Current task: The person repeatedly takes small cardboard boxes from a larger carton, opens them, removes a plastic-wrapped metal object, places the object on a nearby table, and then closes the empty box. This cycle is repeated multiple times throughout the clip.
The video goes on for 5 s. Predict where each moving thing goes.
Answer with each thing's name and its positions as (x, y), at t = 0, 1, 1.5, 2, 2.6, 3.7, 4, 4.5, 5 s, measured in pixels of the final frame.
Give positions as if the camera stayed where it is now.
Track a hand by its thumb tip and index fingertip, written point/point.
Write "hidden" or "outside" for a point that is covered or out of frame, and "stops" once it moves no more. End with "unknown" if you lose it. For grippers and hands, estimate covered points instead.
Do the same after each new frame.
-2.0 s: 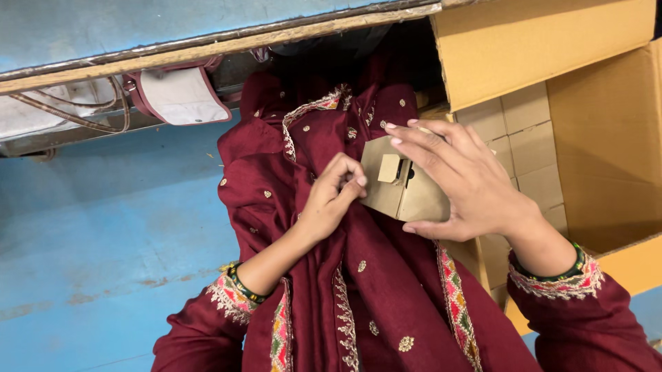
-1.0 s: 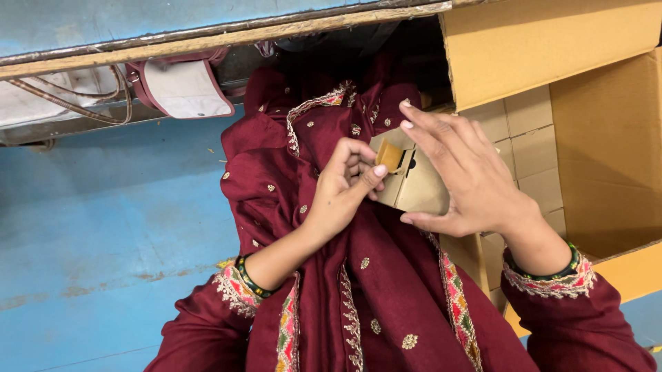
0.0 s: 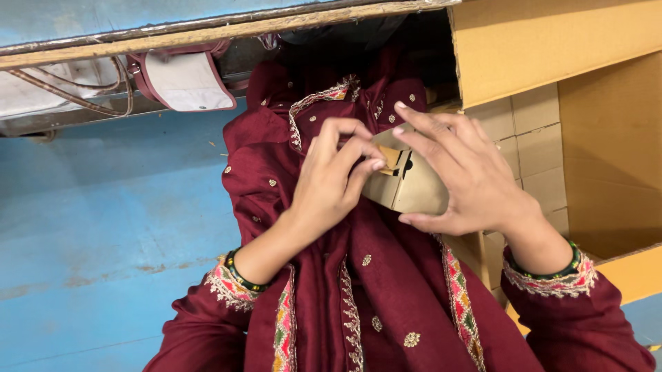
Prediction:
small brown cardboard box: (412, 174) (409, 178) (412, 178) (409, 182) (409, 181) (407, 180) (496, 109) outside outside
left hand: (380, 165)/(375, 160) (383, 187)/(374, 176) (393, 178)/(389, 160) (389, 171)/(381, 158) (391, 174)/(381, 155) (389, 168)/(387, 140) (306, 86)/(300, 73) outside outside
right hand: (401, 217)/(396, 134) (394, 225)/(388, 144) (394, 223)/(390, 139) (391, 225)/(385, 138) (388, 226)/(381, 139) (399, 223)/(389, 136) (498, 200)/(598, 65) outside outside

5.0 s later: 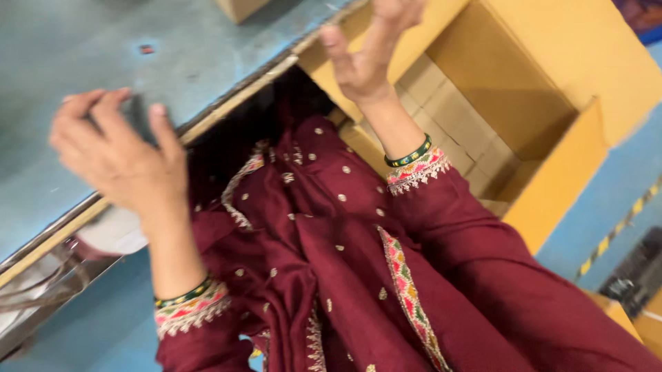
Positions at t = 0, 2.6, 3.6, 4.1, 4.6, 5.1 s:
small brown cardboard box: hidden (463, 76) (350, 194) (349, 191) (352, 188) (347, 175)
left hand: (159, 127)/(131, 111) (169, 123)/(127, 102) (317, 201)/(311, 183) (347, 222)/(326, 189) (325, 211)/(312, 196) (304, 213)/(322, 193)
right hand: (325, 28)/outside (480, 173)/(469, 46) (368, 232)/(315, 170) (366, 231)/(322, 166) (369, 232)/(330, 193) (445, 137)/(456, 102)

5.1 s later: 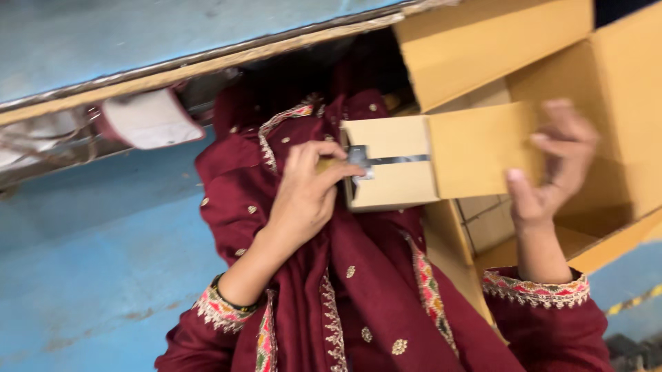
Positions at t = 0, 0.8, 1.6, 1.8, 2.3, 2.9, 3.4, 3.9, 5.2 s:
small brown cardboard box: (391, 163) (393, 185) (386, 194) (384, 193) (361, 200) (358, 197) (363, 194) (363, 194) (375, 170)
black metal cylinder with silver end: (362, 162) (392, 183) (382, 191) (380, 189) (362, 193) (360, 197) (360, 193) (356, 192) hidden
clear plastic bag: hidden (392, 185) (384, 189) (382, 187) (359, 191) (362, 196) (353, 197) (346, 192) (364, 180)
left hand: (332, 182)/(359, 170) (385, 225)/(385, 235) (372, 121)/(368, 113) (369, 113)/(371, 108) (379, 206)/(363, 206) (365, 228)/(371, 217) (354, 224)/(380, 149) (370, 225)/(357, 211) unknown
right hand: (505, 167)/(532, 138) (439, 178)/(443, 115) (406, 188)/(440, 118) (403, 190)/(404, 136) (397, 262)/(389, 152) (381, 236)/(392, 153) (378, 234)/(401, 147) (373, 235)/(380, 149) (385, 213)/(388, 159)

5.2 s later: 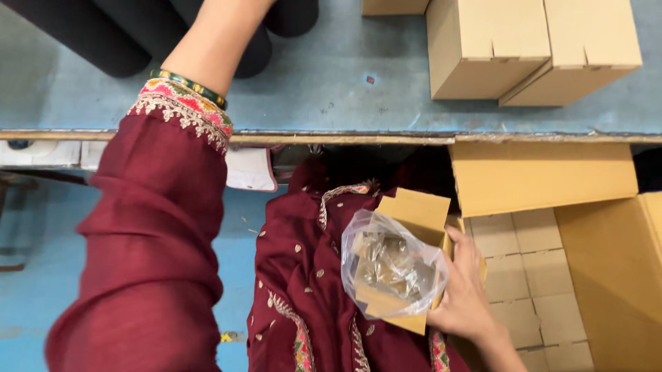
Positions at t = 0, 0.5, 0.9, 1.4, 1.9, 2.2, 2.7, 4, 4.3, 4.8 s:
small brown cardboard box: (405, 258) (410, 259) (406, 262) (388, 263) (402, 263) (402, 273) (414, 265) (415, 272) stops
clear plastic bag: (393, 265) (396, 269) (394, 274) (393, 288) (406, 280) hidden hidden hidden hidden hidden
right hand: (405, 303)/(419, 252) (407, 299)/(419, 258) (406, 307)/(419, 268) (389, 305)/(406, 255) (400, 317)/(458, 231) (413, 299)/(440, 252) (556, 361)/(572, 280) (379, 303)/(394, 217) (378, 310)/(393, 224) (377, 312)/(396, 222)

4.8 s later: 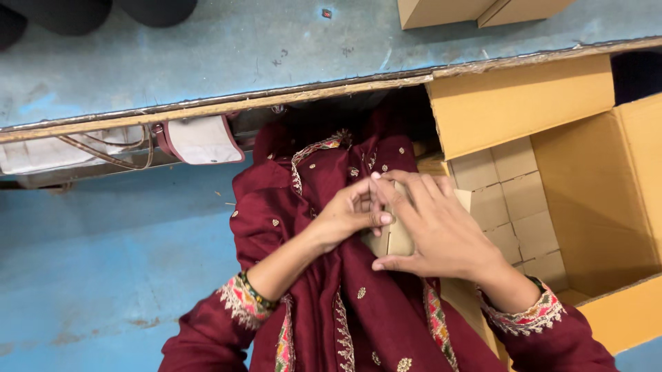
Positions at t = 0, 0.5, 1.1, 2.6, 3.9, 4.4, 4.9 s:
small brown cardboard box: (405, 220) (466, 176) outside outside hidden hidden hidden
left hand: (386, 215)/(384, 199) (267, 109)/(266, 94) (352, 68)/outside (267, 39)/outside unknown
right hand: (375, 267)/(382, 173) (458, 249)/(503, 158) (449, 54)/outside (632, 137)/(661, 146) (480, 263)/(507, 248) (479, 249)/(505, 242) (488, 239)/(499, 248)

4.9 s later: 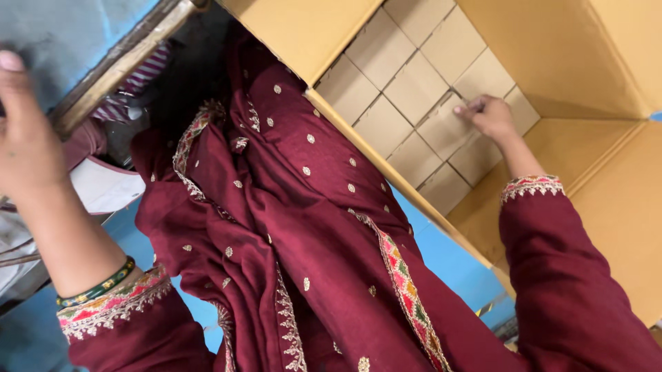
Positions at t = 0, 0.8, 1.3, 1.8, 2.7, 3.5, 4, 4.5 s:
small brown cardboard box: (448, 126) (420, 156) (384, 195) (323, 161) (314, 144) (320, 142) (343, 125) (323, 146)
plastic-wrapped metal cylinder: hidden hidden hidden hidden hidden (302, 151) (342, 129) (322, 151)
left hand: (18, 68)/(27, 61) (260, 173)/(203, 107) (344, 254)/(328, 183) (322, 202)/(286, 135) (281, 161)/(284, 145) (327, 199)/(312, 156) (333, 189)/(325, 163) (325, 200)/(334, 198)

